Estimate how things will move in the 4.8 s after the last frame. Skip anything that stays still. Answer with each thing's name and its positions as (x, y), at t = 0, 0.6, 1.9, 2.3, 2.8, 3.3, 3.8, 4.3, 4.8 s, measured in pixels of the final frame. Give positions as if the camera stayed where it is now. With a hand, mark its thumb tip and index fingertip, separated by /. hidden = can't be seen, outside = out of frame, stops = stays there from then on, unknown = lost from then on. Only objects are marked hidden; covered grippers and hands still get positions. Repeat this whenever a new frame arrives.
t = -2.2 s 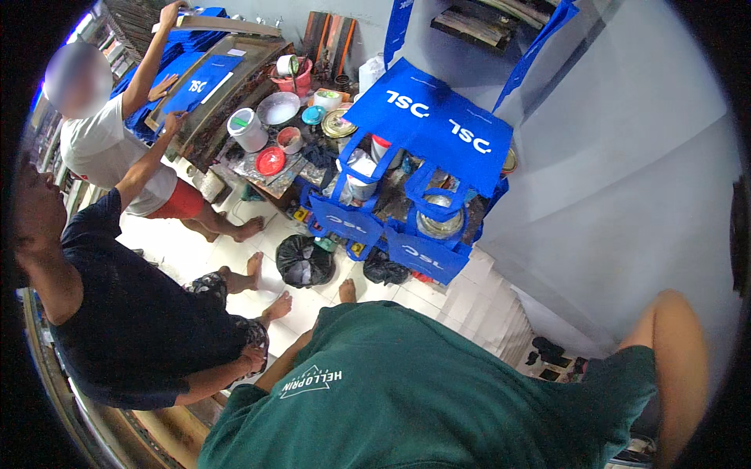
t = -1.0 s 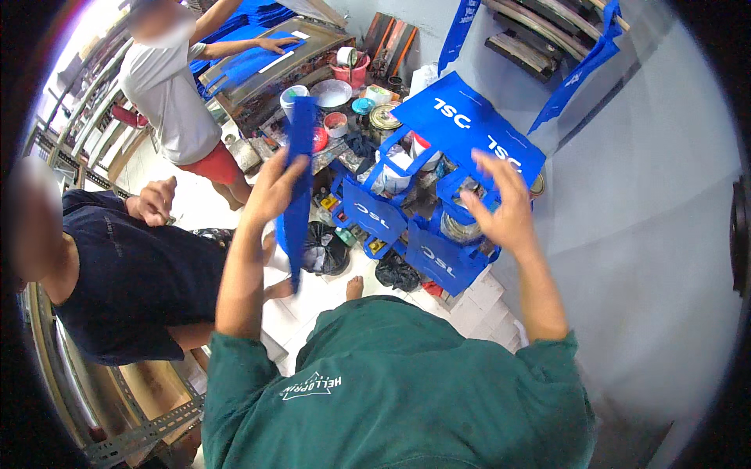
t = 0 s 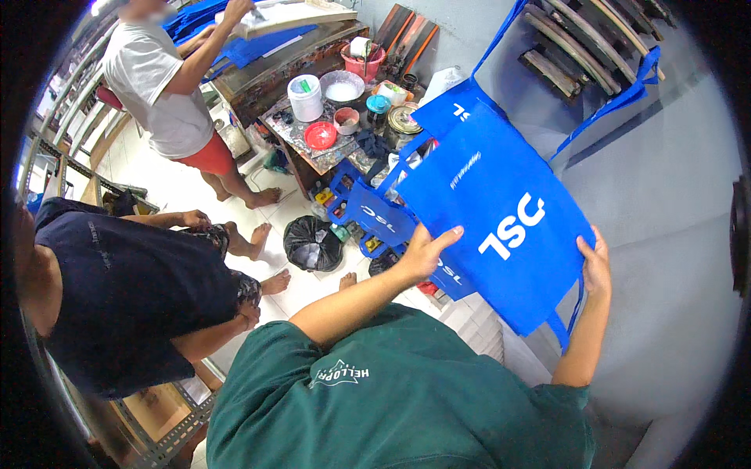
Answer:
blue tote bag with white logo: (499, 223) (437, 149) (439, 154) stops
left hand: (453, 232)/(453, 212) (390, 152)/(388, 139) (397, 173)/(377, 158) (402, 171)/(384, 157) (402, 173)/(392, 160) (403, 174)/(387, 160) (403, 174)/(386, 158) (390, 180)/(363, 163) (339, 286)/(321, 267)
right hand: (578, 236)/(579, 222) (497, 175)/(501, 162) (533, 235)/(534, 237) (524, 245)/(525, 247) (504, 232)/(513, 237) (518, 226)/(519, 222) (512, 228)/(515, 224) (525, 250)/(528, 249) (460, 362)/(460, 359)

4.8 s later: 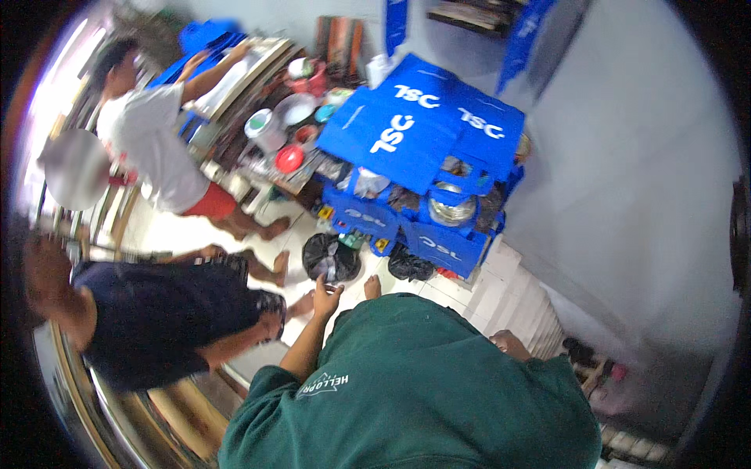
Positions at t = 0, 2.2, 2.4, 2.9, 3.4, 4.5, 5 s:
blue tote bag with white logo: hidden (223, 121) (223, 121) (259, 281) (370, 253) (485, 191) (467, 177)
right hand: (491, 339)/(492, 336) (471, 307)/(472, 296) (469, 311)/(468, 299) (468, 310)/(466, 297) (444, 246)/(442, 189) (551, 194)/(553, 181) (525, 178)/(539, 168)

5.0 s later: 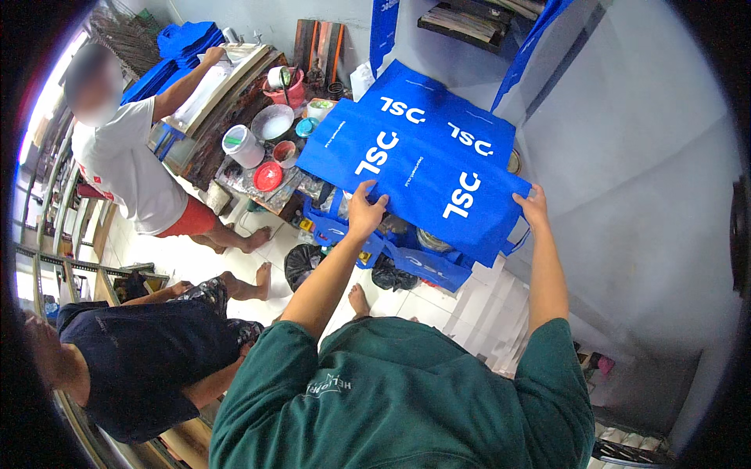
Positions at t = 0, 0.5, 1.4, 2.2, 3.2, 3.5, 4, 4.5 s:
blue tote bag with white logo: hidden hidden hidden (123, 197) (149, 247) (170, 280) (180, 347) hidden
left hand: (387, 198)/(374, 182) (383, 201)/(370, 189) (331, 391)/(313, 390) (292, 431)/(287, 433) (300, 405)/(294, 409) (284, 380)/(277, 381) (198, 362)/(205, 333) unknown
right hand: (513, 195)/(527, 184) (511, 193)/(524, 189) (375, 329)/(365, 321) (264, 378)/(251, 366) (181, 244)/(176, 200) (190, 252)/(185, 243) (138, 273)/(159, 274) unknown

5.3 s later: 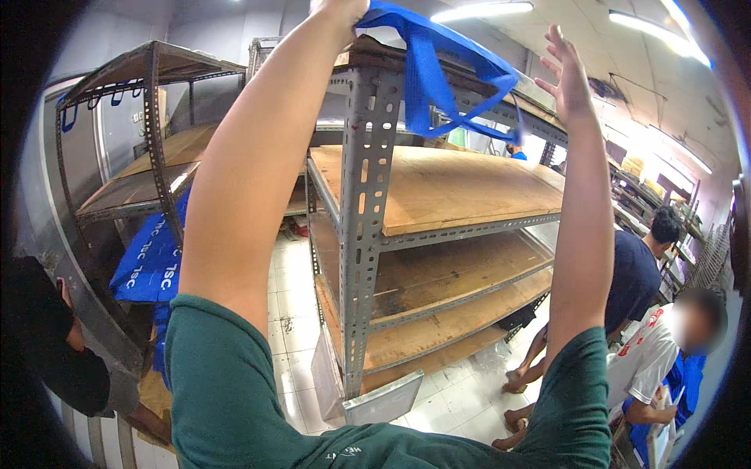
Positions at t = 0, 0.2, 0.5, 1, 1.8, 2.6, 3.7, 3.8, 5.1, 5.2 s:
blue tote bag with white logo: (428, 29) (425, 35) (424, 35) (386, 39) stops
blue tote bag with white logo: hidden hidden hidden hidden hidden hidden (644, 433) (644, 433) (642, 191) (638, 171)
left hand: (364, 3)/(369, 5) (347, 20)/(343, 30) (351, 29)/(342, 33) (332, 219)/(320, 203) (411, 425)/(409, 417) (408, 388)/(405, 387) (454, 410)/(446, 407) (471, 410)/(464, 408) (645, 145)/(645, 141) (641, 126)/(643, 123)
right hand: (547, 40)/(546, 40) (498, 85)/(505, 51) (507, 65)/(502, 45) (535, 281)/(548, 254) outside (568, 467)/(572, 468) (621, 451)/(624, 450) (622, 453)/(625, 451) (664, 239)/(669, 224) (660, 222)/(666, 205)

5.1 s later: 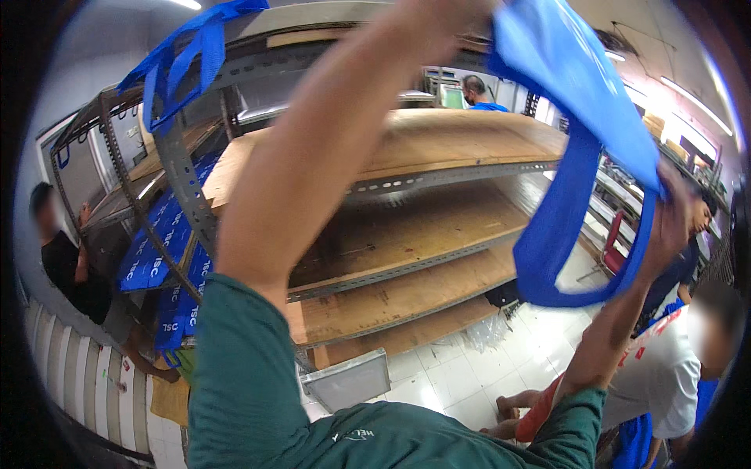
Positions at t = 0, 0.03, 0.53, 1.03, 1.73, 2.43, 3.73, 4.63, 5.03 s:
blue tote bag with white logo: (575, 82) (547, 40) outside (357, 19) hidden hidden hidden hidden hidden
left hand: outside outside outside (100, 75)/(111, 25) (370, 372)/(375, 361) (364, 377)/(368, 369) (378, 385)/(383, 379) (370, 394)/(373, 387) (369, 395)/(373, 388)
right hand: (655, 187)/(664, 157) (643, 152)/(652, 119) (432, 1)/outside outside (472, 380)/(481, 364) (477, 455)/(484, 449) outside stops

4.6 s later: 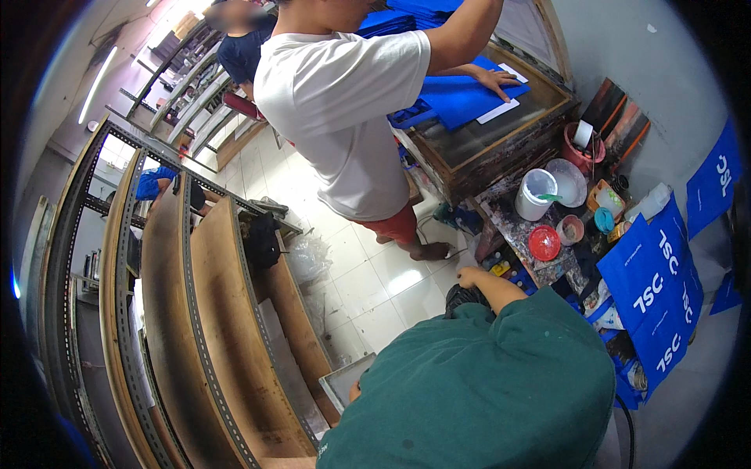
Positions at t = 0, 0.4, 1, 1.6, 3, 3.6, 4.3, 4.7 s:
blue tote bag with white logo: (469, 94) (469, 94) (469, 94) (469, 94) (469, 94) (469, 94) (466, 92) (489, 112)
left hand: (366, 382)/(361, 377) (368, 383)/(362, 377) (368, 382)/(363, 376) (368, 381)/(362, 376) (376, 386)/(369, 382) (375, 394)/(368, 389) (372, 409)/(365, 406) (368, 311)/(380, 309)
right hand: (463, 286)/(458, 277) (464, 286)/(459, 279) (463, 285)/(458, 277) (462, 283)/(456, 276) (452, 290)/(443, 283) (428, 193)/(432, 182) (454, 134)/(455, 126) (494, 100)/(490, 89)

